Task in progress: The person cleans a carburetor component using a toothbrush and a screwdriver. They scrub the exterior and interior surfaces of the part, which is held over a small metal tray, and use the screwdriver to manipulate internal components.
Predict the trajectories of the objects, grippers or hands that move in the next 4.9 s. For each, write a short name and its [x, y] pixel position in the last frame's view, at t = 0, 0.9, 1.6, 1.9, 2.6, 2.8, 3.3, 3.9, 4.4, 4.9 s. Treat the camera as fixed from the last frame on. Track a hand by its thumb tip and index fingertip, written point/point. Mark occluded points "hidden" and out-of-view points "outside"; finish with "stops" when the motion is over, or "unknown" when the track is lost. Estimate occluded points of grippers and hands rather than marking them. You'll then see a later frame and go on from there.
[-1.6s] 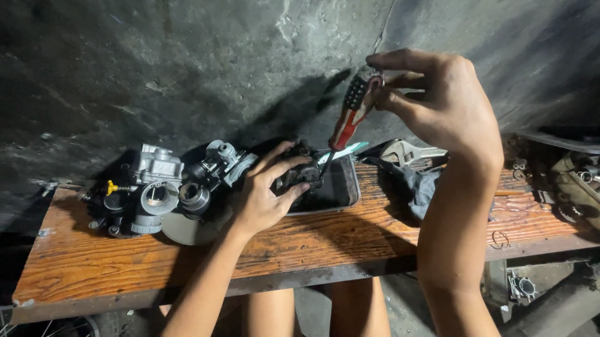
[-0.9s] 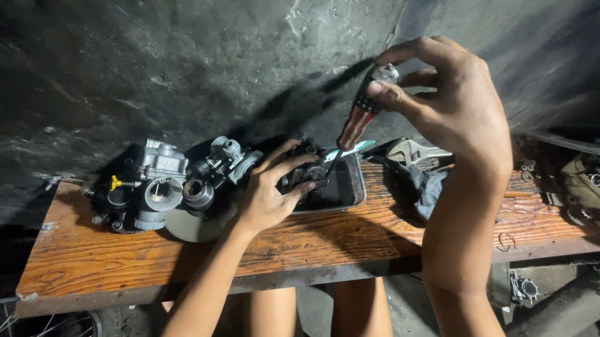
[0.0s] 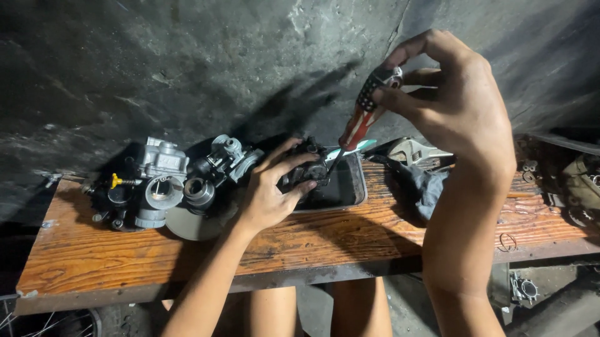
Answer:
right hand: [378, 103]/[394, 64] [382, 100]/[391, 62] [389, 95]/[388, 60] [374, 93]/[389, 61] [381, 93]/[394, 63] [386, 99]/[393, 63] [379, 98]/[386, 61] [390, 84]/[386, 64] [386, 91]/[390, 68] [388, 83]/[388, 65]

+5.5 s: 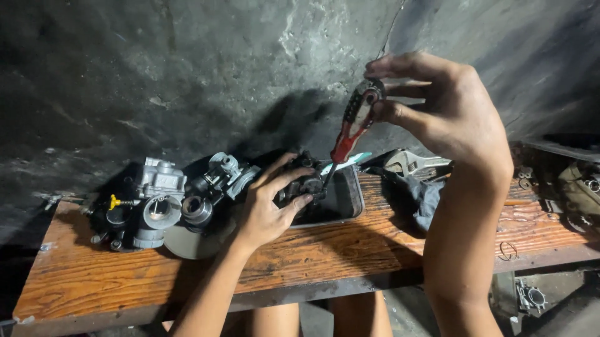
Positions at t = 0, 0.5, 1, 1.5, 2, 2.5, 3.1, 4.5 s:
right hand: [375, 115]/[372, 74] [368, 113]/[369, 81] [369, 109]/[380, 84] [363, 110]/[369, 75] [373, 113]/[359, 68] [371, 112]/[368, 75] [375, 114]/[368, 77] [386, 108]/[366, 77]

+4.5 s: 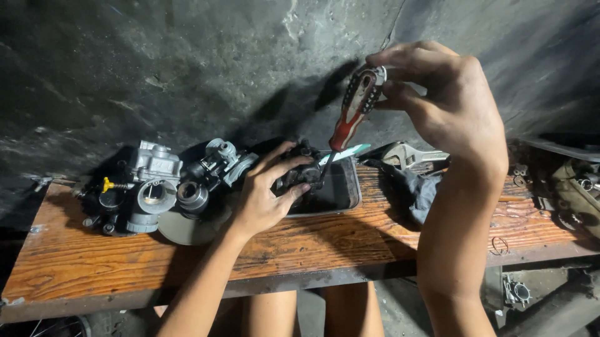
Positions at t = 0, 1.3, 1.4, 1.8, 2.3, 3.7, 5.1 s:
right hand: [395, 98]/[376, 64] [373, 104]/[374, 59] [371, 102]/[372, 60] [373, 98]/[365, 58] [363, 101]/[373, 70] [371, 100]/[378, 69] [364, 115]/[378, 70]

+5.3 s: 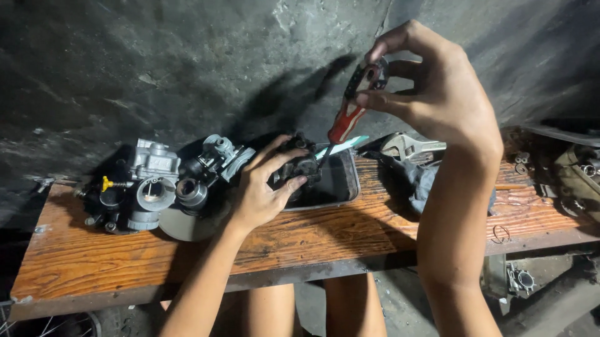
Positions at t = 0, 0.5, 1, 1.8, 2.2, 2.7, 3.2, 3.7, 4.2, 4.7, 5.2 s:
American flag pattern screwdriver: [352, 108] [446, 136] [421, 160] [416, 160] stops
carburetor body with yellow floats: [292, 163] [294, 164] [296, 165] [290, 167] [292, 166] [293, 165] [293, 166] [297, 152] [297, 163] [289, 172] [293, 179]
metal carburetor float bowl: [304, 167] [304, 165] [307, 166] [300, 166] [301, 166] [301, 165] [302, 166] [306, 153] [305, 165] [299, 169] [312, 156]
small metal screw: hidden hidden hidden [312, 171] [315, 167] [315, 167] [320, 155] [278, 181] [239, 204] [204, 225] [204, 225]
left hand: [304, 182]/[304, 153] [306, 179]/[304, 152] [308, 177]/[310, 152] [302, 179]/[305, 154] [304, 176]/[305, 152] [305, 176]/[307, 152] [304, 178]/[306, 153] [303, 196]/[288, 137] [308, 179]/[309, 155] [302, 186]/[295, 151] [305, 192]/[284, 144]
right hand: [362, 102]/[373, 60] [460, 130]/[479, 106] [425, 156]/[441, 143] [320, 174]/[318, 164] [323, 171]/[321, 164] [320, 175]/[322, 164] [329, 163]/[329, 155] [256, 218]/[263, 211] [227, 223]/[225, 226] [317, 185]/[305, 146] [311, 179]/[306, 129]

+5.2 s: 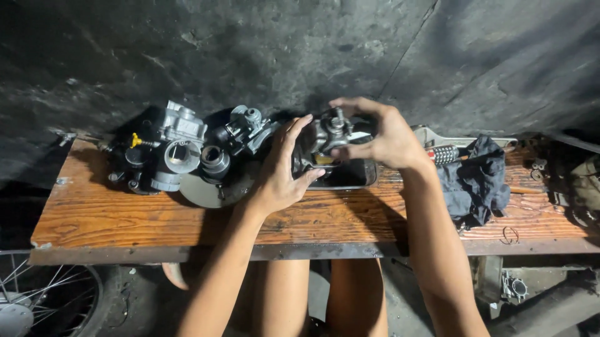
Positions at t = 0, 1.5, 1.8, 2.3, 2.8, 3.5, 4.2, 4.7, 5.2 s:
metal carburetor float bowl: [337, 134] [357, 162] stops
green and white toothbrush: [360, 130] [360, 130] [349, 136] [357, 128] [366, 118] [357, 138] [358, 138] [361, 134] [365, 136]
left hand: [325, 170]/[312, 118] [322, 181]/[301, 124] [321, 180]/[308, 137] [325, 175]/[302, 156] [323, 178]/[305, 129] [324, 169]/[299, 127] [323, 177]/[303, 129] [321, 176]/[303, 129] [322, 179]/[305, 134]
right hand: [334, 157]/[334, 106] [410, 151]/[410, 133] [364, 138]/[365, 134] [373, 138]/[374, 137] [391, 130]/[398, 129] [382, 143]/[386, 140] [382, 141]/[385, 137] [378, 137]/[387, 137] [382, 142]/[390, 137]

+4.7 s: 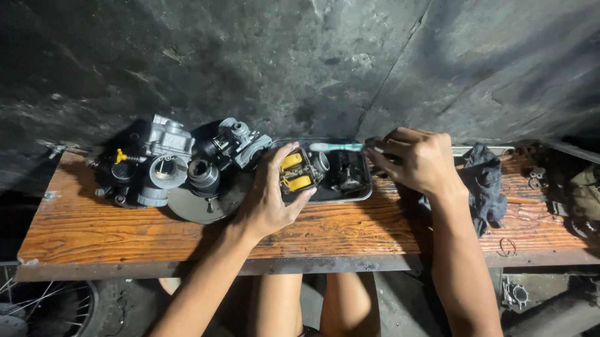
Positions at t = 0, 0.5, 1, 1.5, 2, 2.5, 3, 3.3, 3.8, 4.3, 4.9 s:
green and white toothbrush: [352, 147] [356, 150] [354, 163] [351, 153] [346, 144] [347, 148] [335, 155] [338, 152] [352, 154] [350, 165] [352, 158]
right hand: [370, 150]/[379, 149] [374, 155]/[382, 149] [376, 162]/[379, 155] [369, 154]/[381, 153] [364, 149]/[373, 148] [367, 150]/[375, 143] [357, 159]/[360, 155] [360, 158]/[365, 151] [374, 157]/[380, 150] [372, 170]/[377, 162] [371, 159]/[391, 160]

